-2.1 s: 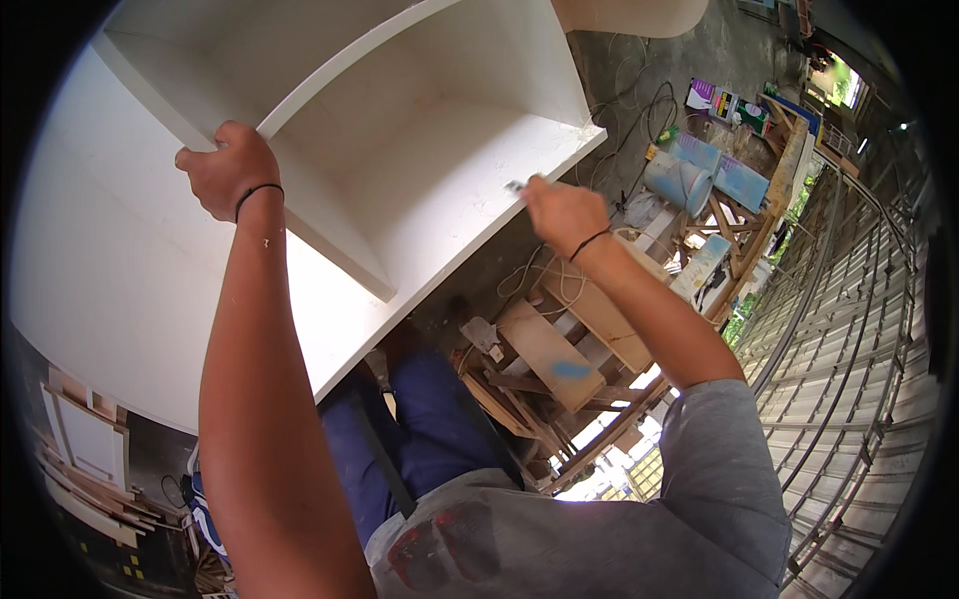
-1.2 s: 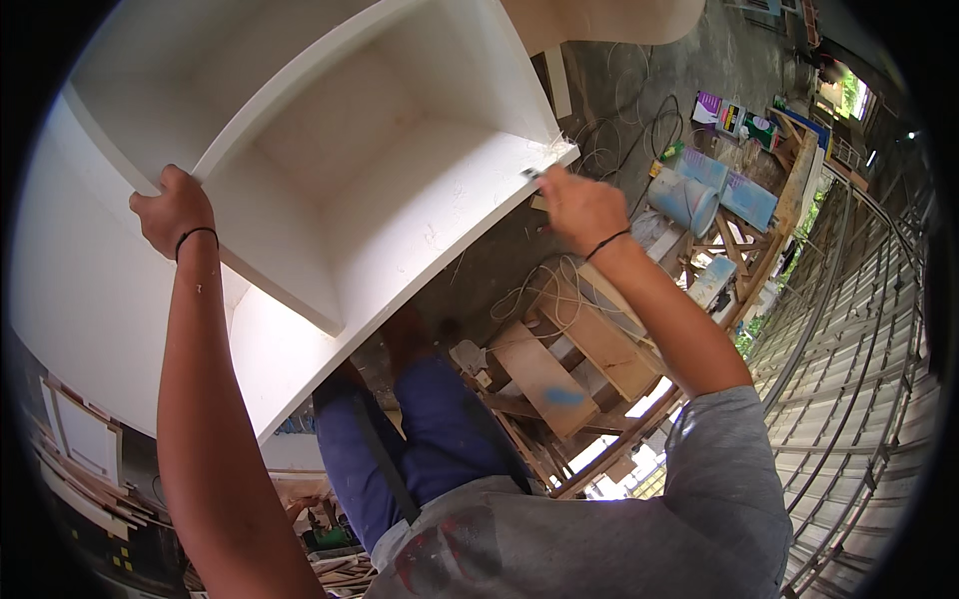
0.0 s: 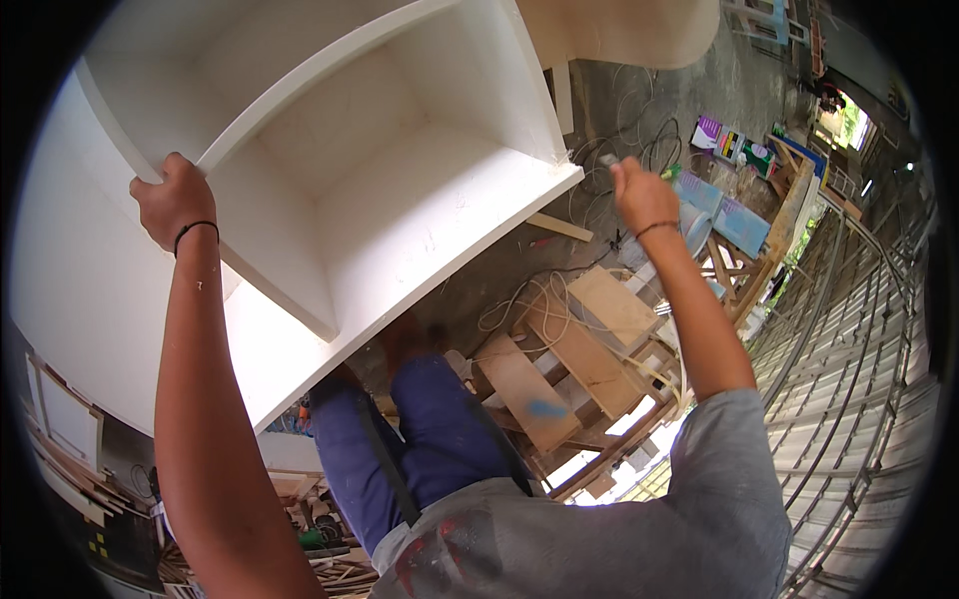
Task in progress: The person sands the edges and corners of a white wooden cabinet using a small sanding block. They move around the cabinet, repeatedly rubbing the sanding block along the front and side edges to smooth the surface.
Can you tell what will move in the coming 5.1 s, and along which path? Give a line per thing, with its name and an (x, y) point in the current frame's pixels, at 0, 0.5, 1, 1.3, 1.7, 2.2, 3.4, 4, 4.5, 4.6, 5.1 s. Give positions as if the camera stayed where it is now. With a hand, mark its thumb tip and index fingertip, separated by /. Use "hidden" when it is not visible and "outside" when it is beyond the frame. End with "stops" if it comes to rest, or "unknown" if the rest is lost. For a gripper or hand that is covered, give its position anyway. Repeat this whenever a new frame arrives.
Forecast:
small flat metal scraper blade (sanding tool): (610, 162) (553, 176) (517, 204) (587, 164) (570, 169) (546, 186) (580, 165) (617, 164) (558, 181) (607, 164) (578, 163)
right hand: (600, 170)/(611, 178) (563, 186)/(576, 190) (540, 198)/(557, 201) (584, 173)/(596, 179) (570, 178)/(587, 183) (563, 182)/(580, 184) (585, 181)/(599, 184) (605, 163)/(618, 169) (581, 181)/(595, 184) (605, 169)/(617, 174) (586, 169)/(600, 173)

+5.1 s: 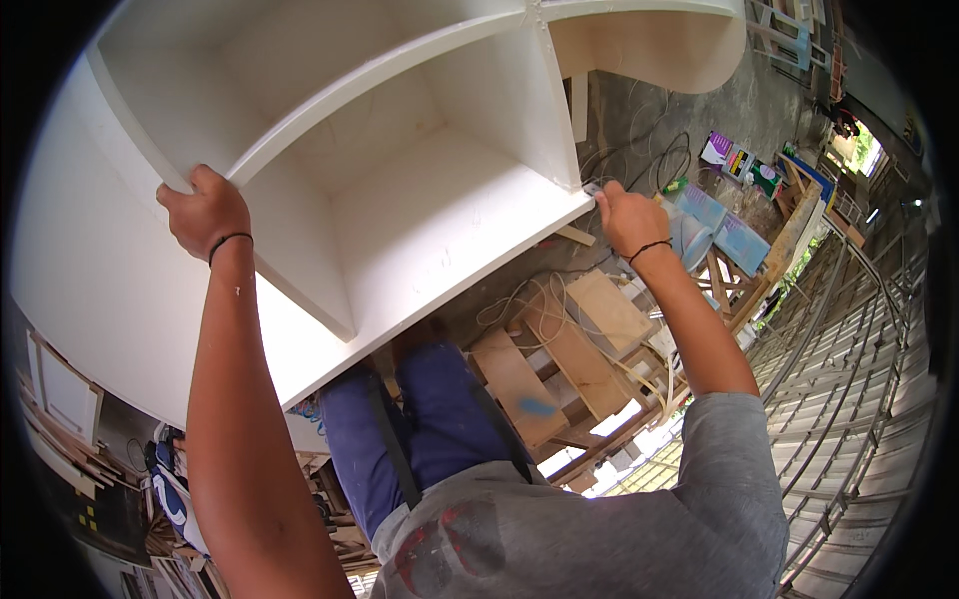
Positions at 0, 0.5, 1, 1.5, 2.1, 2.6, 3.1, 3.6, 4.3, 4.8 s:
small flat metal scraper blade (sanding tool): (593, 190) (622, 197) (596, 193) (603, 222) (462, 352) (462, 346) (468, 338) (488, 337) (594, 229) (586, 229)
left hand: (195, 171)/(168, 190) (197, 168)/(173, 186) (197, 171)/(173, 187) (191, 165)/(167, 180) (537, 232)/(535, 204) (532, 212)/(546, 190) (513, 210)/(514, 186) (469, 250)/(461, 244) (154, 119)/(138, 159) (162, 126)/(149, 161)
right hand: (600, 197)/(612, 201) (611, 194)/(623, 199) (596, 203)/(608, 209) (604, 230)/(608, 233) (465, 357)/(466, 359) (459, 347)/(466, 336) (470, 341)/(463, 338) (490, 332)/(486, 323) (589, 242)/(594, 221) (555, 221)/(550, 203)

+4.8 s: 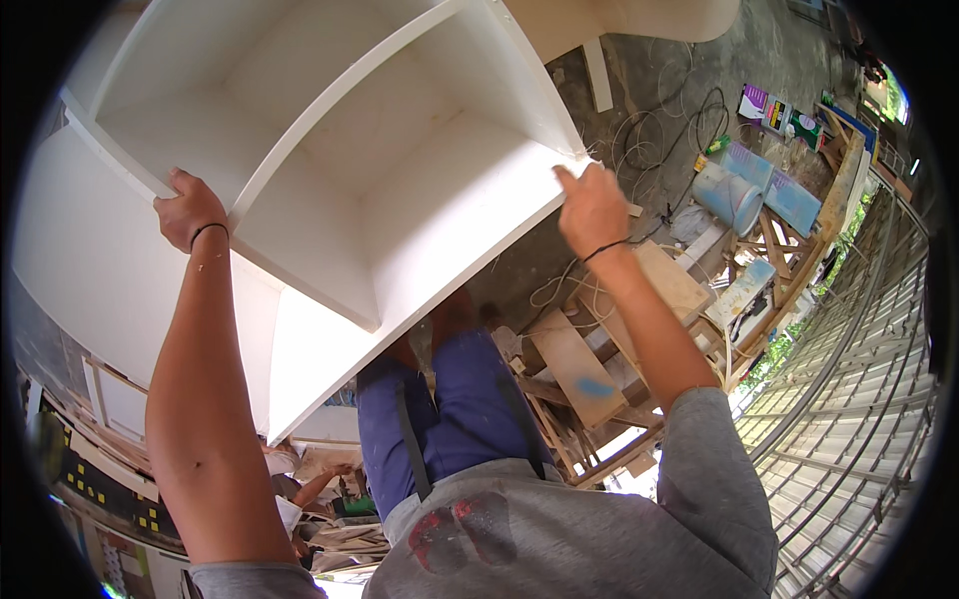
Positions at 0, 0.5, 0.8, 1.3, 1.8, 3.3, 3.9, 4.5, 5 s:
small flat metal scraper blade (sanding tool): (600, 196) (590, 196) hidden hidden hidden hidden hidden (393, 354) hidden
left hand: (175, 169)/(172, 198) (182, 168)/(181, 197) (181, 170)/(179, 199) (185, 169)/(182, 197) (188, 165)/(181, 193) stops
right hand: (565, 191)/(557, 174) (597, 178)/(583, 158) (495, 247)/(481, 235) (535, 226)/(517, 208) (595, 184)/(578, 168) (520, 227)/(515, 211) (489, 257)/(488, 245) (415, 334)/(404, 318) (442, 309)/(423, 296)

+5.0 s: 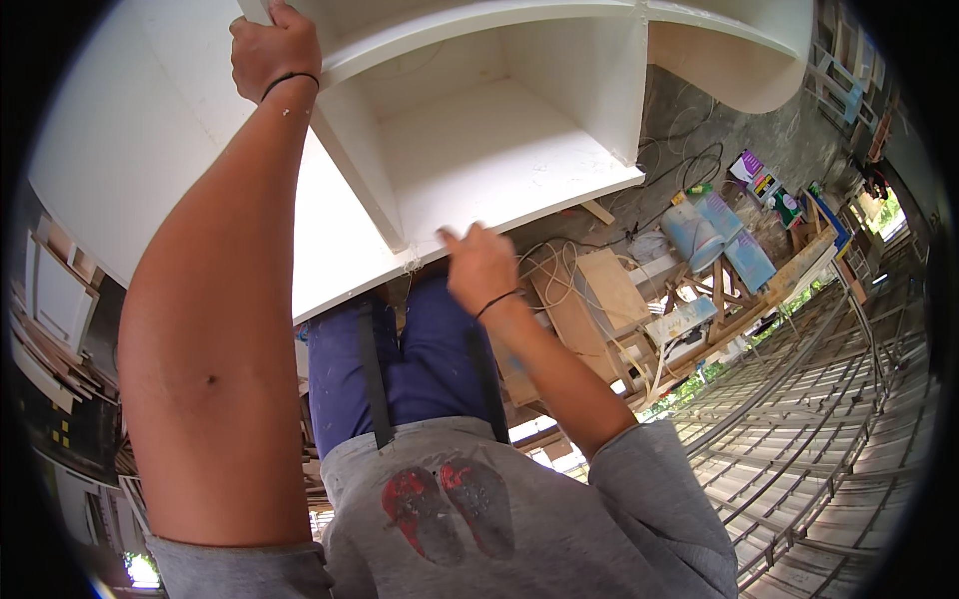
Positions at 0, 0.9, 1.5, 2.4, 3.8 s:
left hand: (280, 5)/(246, 33) outside/(258, 23) (308, 273)/(303, 267) (348, 296)/(347, 274) (409, 268)/(406, 255)
right hand: (468, 251)/(453, 234) (455, 253)/(451, 234) (396, 277)/(392, 261) (588, 197)/(587, 171) (625, 173)/(623, 149)

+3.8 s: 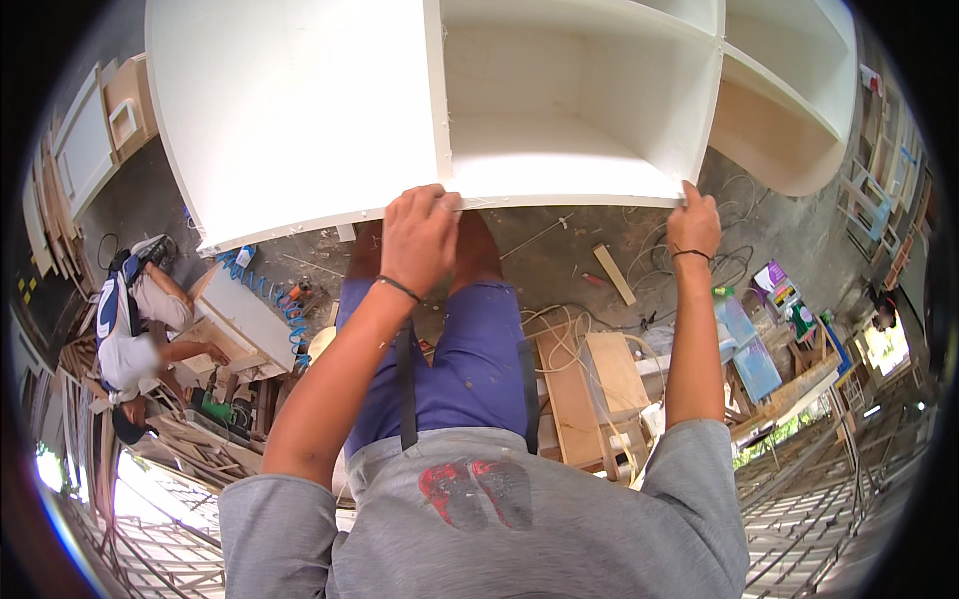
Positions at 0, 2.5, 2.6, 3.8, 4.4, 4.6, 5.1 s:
small flat metal scraper blade (sanding tool): hidden (508, 183) (504, 180) (472, 184) stops
left hand: (448, 216)/(451, 198) (443, 111)/(444, 131) (439, 115)/(438, 136) (415, 143)/(424, 147) stops
right hand: (680, 206)/(683, 181) (514, 197)/(505, 170) (512, 196)/(504, 170) (478, 190)/(486, 189) stops

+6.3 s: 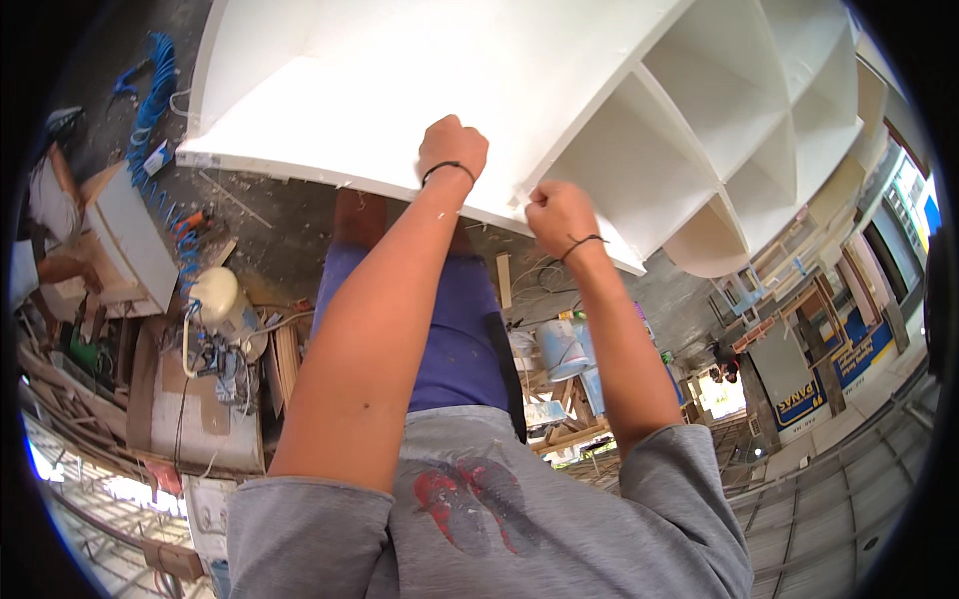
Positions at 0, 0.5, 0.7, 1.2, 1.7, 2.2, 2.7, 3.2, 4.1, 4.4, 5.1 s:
small flat metal scraper blade (sanding tool): (523, 196) (510, 201) (523, 185) (574, 181) (610, 216) (622, 192) (559, 189) (521, 196) (524, 187) (517, 194) (585, 99)
left hand: (464, 134)/(459, 138) (435, 111)/(430, 126) (444, 109)/(436, 126) (535, 205)/(506, 180) (575, 173)/(549, 125) (525, 233)/(516, 196) (254, 104)/(192, 155) (261, 106)/(198, 150) stops
right hand: (531, 206)/(531, 208) (520, 212)/(522, 215) (531, 194)/(533, 194) (579, 190)/(582, 179) (612, 215)/(607, 204) (621, 194)/(613, 184) (560, 201)/(554, 187) (535, 203)/(544, 200) (552, 187)/(558, 184) (535, 202)/(543, 197) (582, 129)/(586, 123)

